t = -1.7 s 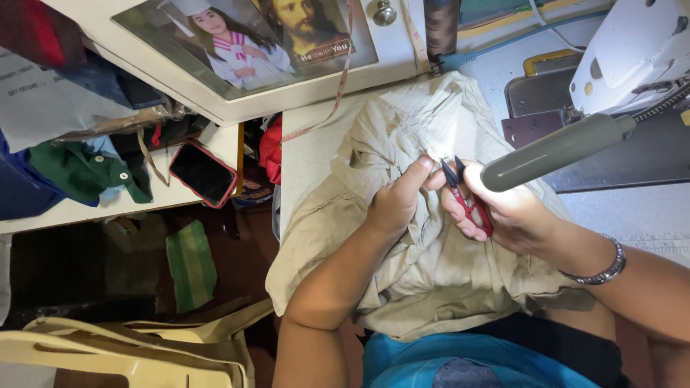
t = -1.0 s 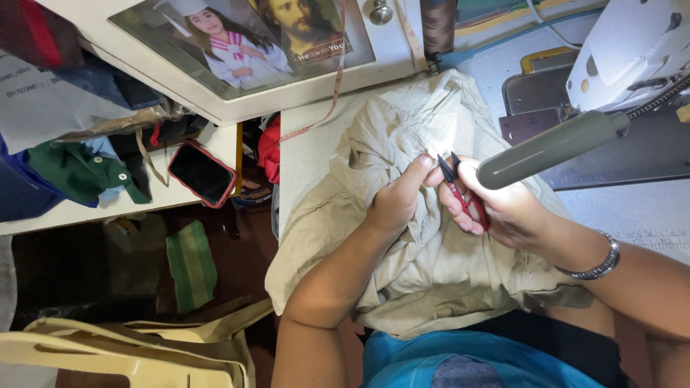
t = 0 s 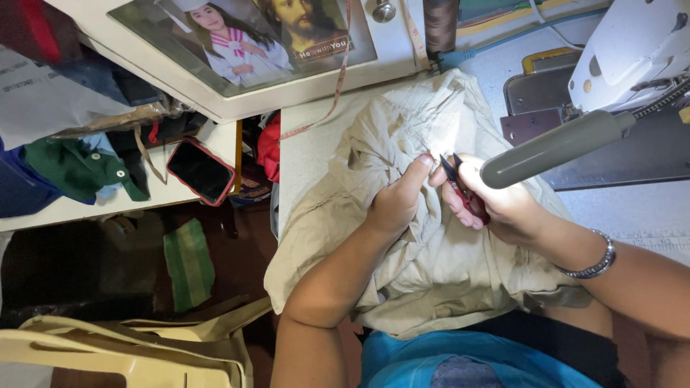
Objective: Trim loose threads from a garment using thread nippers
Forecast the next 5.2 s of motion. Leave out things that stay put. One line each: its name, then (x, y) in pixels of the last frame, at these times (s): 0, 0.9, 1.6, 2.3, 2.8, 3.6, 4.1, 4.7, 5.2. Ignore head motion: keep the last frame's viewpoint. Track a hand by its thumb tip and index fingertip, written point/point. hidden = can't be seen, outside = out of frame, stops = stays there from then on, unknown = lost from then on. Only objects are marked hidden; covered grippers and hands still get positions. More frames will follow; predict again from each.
red and black thread nippers: (463, 188) (463, 187) (468, 186) (468, 188) hidden hidden hidden hidden (480, 161)
left hand: (431, 155)/(422, 184) (429, 159)/(425, 185) (432, 157)/(437, 175) (435, 164)/(424, 155) (440, 160)/(424, 141) (459, 169)/(444, 161) (460, 171)/(445, 170) (478, 170)/(463, 161) (455, 160)/(446, 158)
right hand: (463, 167)/(435, 183) (463, 165)/(437, 181) (469, 164)/(440, 179) (455, 167)/(449, 186) (469, 159)/(459, 164) (463, 149)/(469, 168) (471, 150)/(476, 152) (469, 151)/(474, 154) (459, 161)/(468, 150)

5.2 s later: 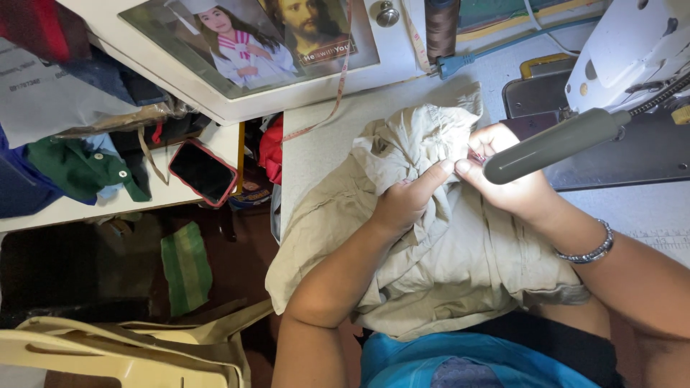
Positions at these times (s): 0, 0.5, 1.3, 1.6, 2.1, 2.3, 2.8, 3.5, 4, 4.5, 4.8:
left hand: (458, 160)/(449, 158) (446, 161)/(437, 153) (459, 151)/(443, 143) (461, 149)/(436, 140) stops
right hand: (461, 161)/(470, 151) (464, 156)/(467, 152) (458, 166)/(463, 157) (458, 166)/(463, 158) (456, 170)/(460, 160) stops

